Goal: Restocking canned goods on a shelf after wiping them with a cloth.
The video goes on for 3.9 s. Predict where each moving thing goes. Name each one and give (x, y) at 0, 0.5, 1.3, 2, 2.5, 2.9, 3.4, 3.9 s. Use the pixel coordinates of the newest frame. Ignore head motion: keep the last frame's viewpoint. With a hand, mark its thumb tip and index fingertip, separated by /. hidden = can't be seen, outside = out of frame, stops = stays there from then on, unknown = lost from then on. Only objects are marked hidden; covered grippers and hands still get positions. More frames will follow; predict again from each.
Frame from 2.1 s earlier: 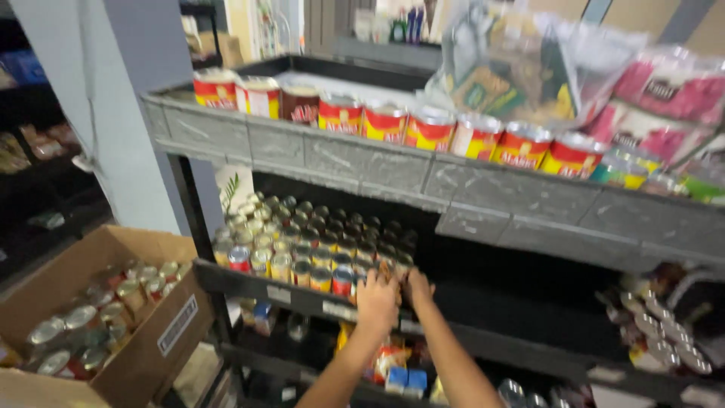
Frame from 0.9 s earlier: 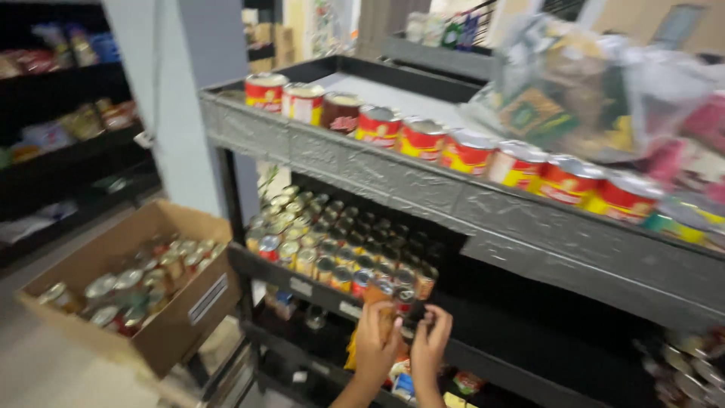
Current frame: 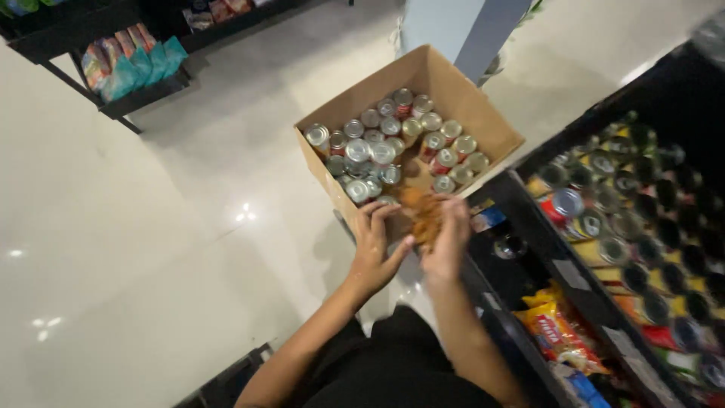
orange cloth: (423, 215) (460, 116) (456, 133) (440, 141) (437, 141) (452, 151) (425, 171) (431, 199)
yellow and orange can: hidden hidden hidden hidden hidden hidden (409, 169) (419, 183)
left hand: (411, 238)/(397, 205) (405, 172)/(405, 150) (417, 191)/(437, 177) (424, 197)/(442, 195) (414, 217)/(435, 214) (407, 186)/(439, 172) (361, 166)/(413, 134) (361, 202)/(383, 199)
right hand: (448, 204)/(439, 200) (458, 115)/(473, 109) (456, 133)/(462, 132) (439, 143)/(445, 136) (433, 144)/(441, 135) (454, 156)/(464, 149) (391, 175)/(422, 157) (404, 187)/(436, 181)

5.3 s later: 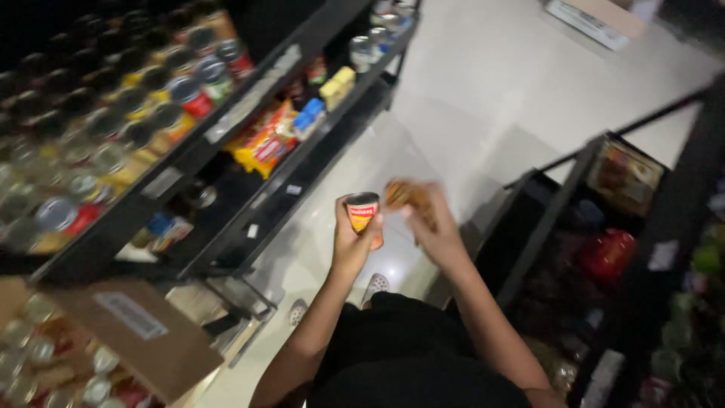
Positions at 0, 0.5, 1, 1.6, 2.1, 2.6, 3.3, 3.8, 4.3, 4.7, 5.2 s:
orange cloth: (408, 199) (453, 211) (481, 262) (473, 242) (426, 204) (393, 225) (389, 169) (351, 104) (310, 145) (361, 56) (362, 77)
yellow and orange can: (364, 216) (442, 238) (445, 281) (450, 224) (455, 178) (407, 184) (400, 215) (348, 80) (300, 66) (339, 48) (368, 51)
left hand: (379, 215)/(361, 201) (461, 253)/(453, 206) (468, 295)/(501, 262) (478, 252)/(498, 266) (432, 173)/(449, 176) (357, 168)/(389, 173) (389, 198)/(375, 179) (351, 121)/(349, 101) (260, 104)/(290, 81) (291, 85)/(312, 65) (343, 83)/(333, 80)
right hand: (404, 210)/(408, 192) (490, 201)/(480, 221) (523, 270)/(502, 276) (450, 257)/(484, 246) (437, 229)/(429, 215) (407, 244)/(402, 228) (419, 160)/(400, 166) (372, 115)/(353, 125) (342, 150)/(327, 135) (379, 24)/(369, 36) (366, 80)/(368, 68)

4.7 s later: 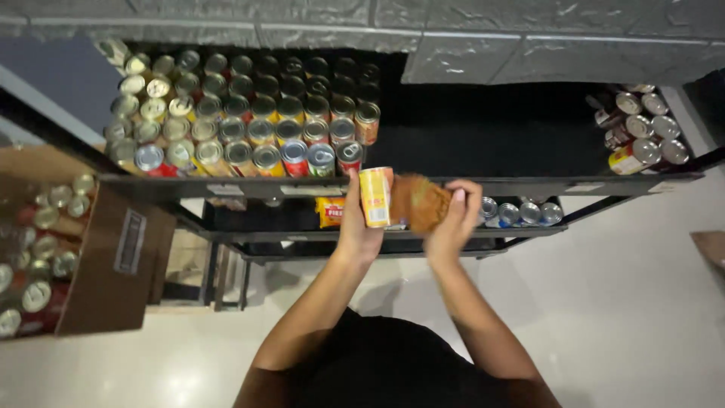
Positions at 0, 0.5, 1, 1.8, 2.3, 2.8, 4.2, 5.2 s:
orange cloth: (421, 204) (411, 218) (356, 236) (338, 168) (329, 136) (294, 230) outside outside
yellow and orange can: (376, 196) (387, 211) (336, 209) (325, 133) (331, 106) stops
left hand: (352, 177)/(386, 175) (391, 209)/(393, 198) (301, 190)/(329, 171) (309, 159)/(303, 141) (314, 175)/(302, 151) (286, 247)/(274, 229) (77, 259)/(66, 249) (59, 261)/(85, 253)
right hand: (454, 194)/(443, 194) (413, 222)/(421, 216) (344, 211)/(339, 188) (330, 143)/(341, 126) (329, 132)/(336, 122) (295, 222)/(296, 217) outside outside

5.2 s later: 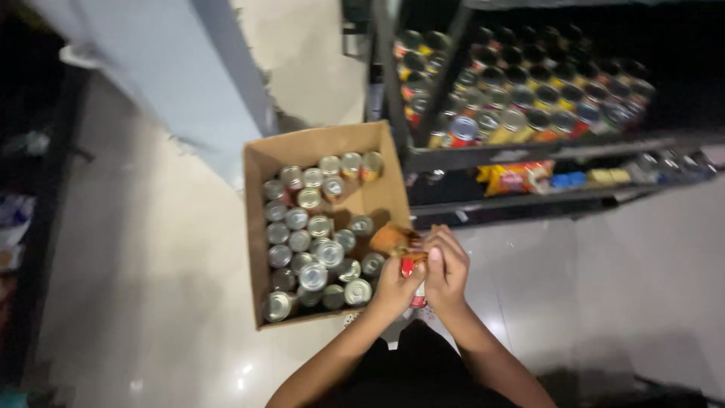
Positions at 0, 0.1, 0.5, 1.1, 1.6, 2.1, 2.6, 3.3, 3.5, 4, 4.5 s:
orange cloth: (394, 239) (435, 245) (577, 283) (652, 295) (701, 269) outside outside outside (711, 154) outside (677, 211)
red and white can: (415, 281) (431, 285) (527, 312) (612, 279) (685, 252) (715, 270) outside outside outside outside outside
left hand: (424, 265)/(422, 256) (445, 275)/(437, 253) (551, 298)/(548, 290) (628, 256)/(654, 279) (673, 243)/(690, 247) outside outside outside outside outside outside
right hand: (431, 246)/(426, 255) (462, 255)/(453, 264) (615, 276)/(588, 289) (659, 310)/(666, 299) (713, 288)/(713, 280) outside outside outside outside/(703, 162) outside (684, 164)/(653, 158)

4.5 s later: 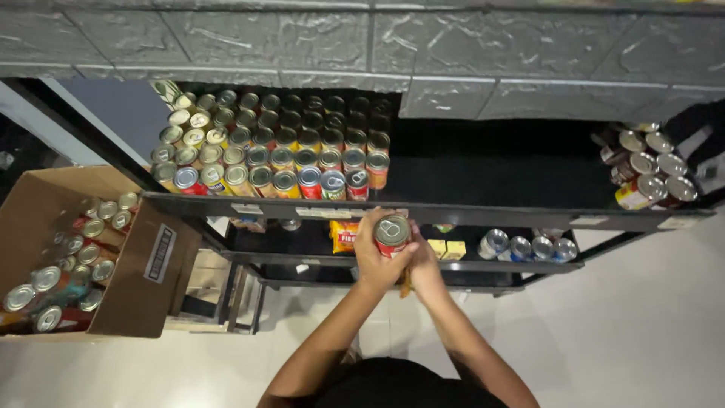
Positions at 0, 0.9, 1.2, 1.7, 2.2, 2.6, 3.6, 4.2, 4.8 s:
orange cloth: (406, 281) (400, 203) (400, 193) (411, 190) (399, 198) (366, 245) (152, 302) (99, 197) (115, 188)
red and white can: (392, 236) (383, 169) (375, 170) (372, 174) (379, 172) (371, 179) hidden hidden hidden
left hand: (418, 244)/(390, 214) (384, 187)/(363, 159) (371, 188)/(359, 155) (363, 179)/(360, 156) (373, 180)/(365, 153) (352, 268)/(351, 249) (116, 330)/(106, 321) (109, 247)/(92, 240) (164, 231)/(152, 208)
right hand: (411, 235)/(399, 226) (385, 180)/(393, 160) (374, 180)/(369, 157) (387, 181)/(398, 180) (384, 177)/(397, 174) (370, 238)/(373, 230) (156, 300)/(152, 283) (106, 203)/(102, 186) (122, 195)/(120, 182)

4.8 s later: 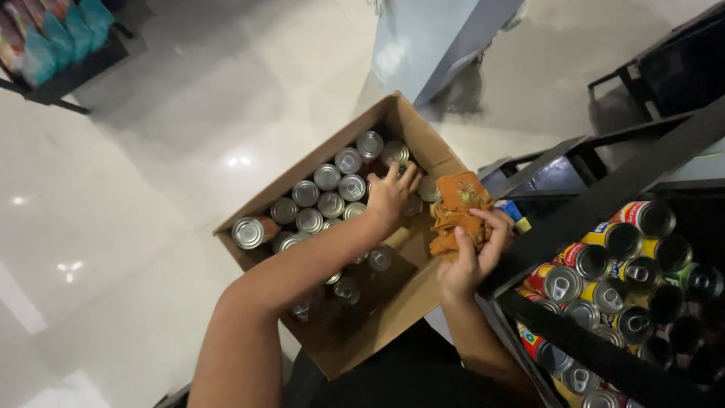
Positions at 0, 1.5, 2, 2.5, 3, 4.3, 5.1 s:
orange cloth: (459, 211) (454, 210) (476, 221) (369, 284) (415, 398) outside outside
orange labeled can: hidden hidden hidden (378, 318) outside outside outside
left hand: (402, 196)/(421, 170) (392, 261)/(425, 252) (410, 248)/(427, 197) (381, 273)/(404, 294) outside/(388, 361) outside outside
right hand: (458, 231)/(475, 216) (457, 228)/(469, 212) (477, 247)/(491, 220) (383, 297)/(386, 264) (446, 397)/(444, 398) outside outside

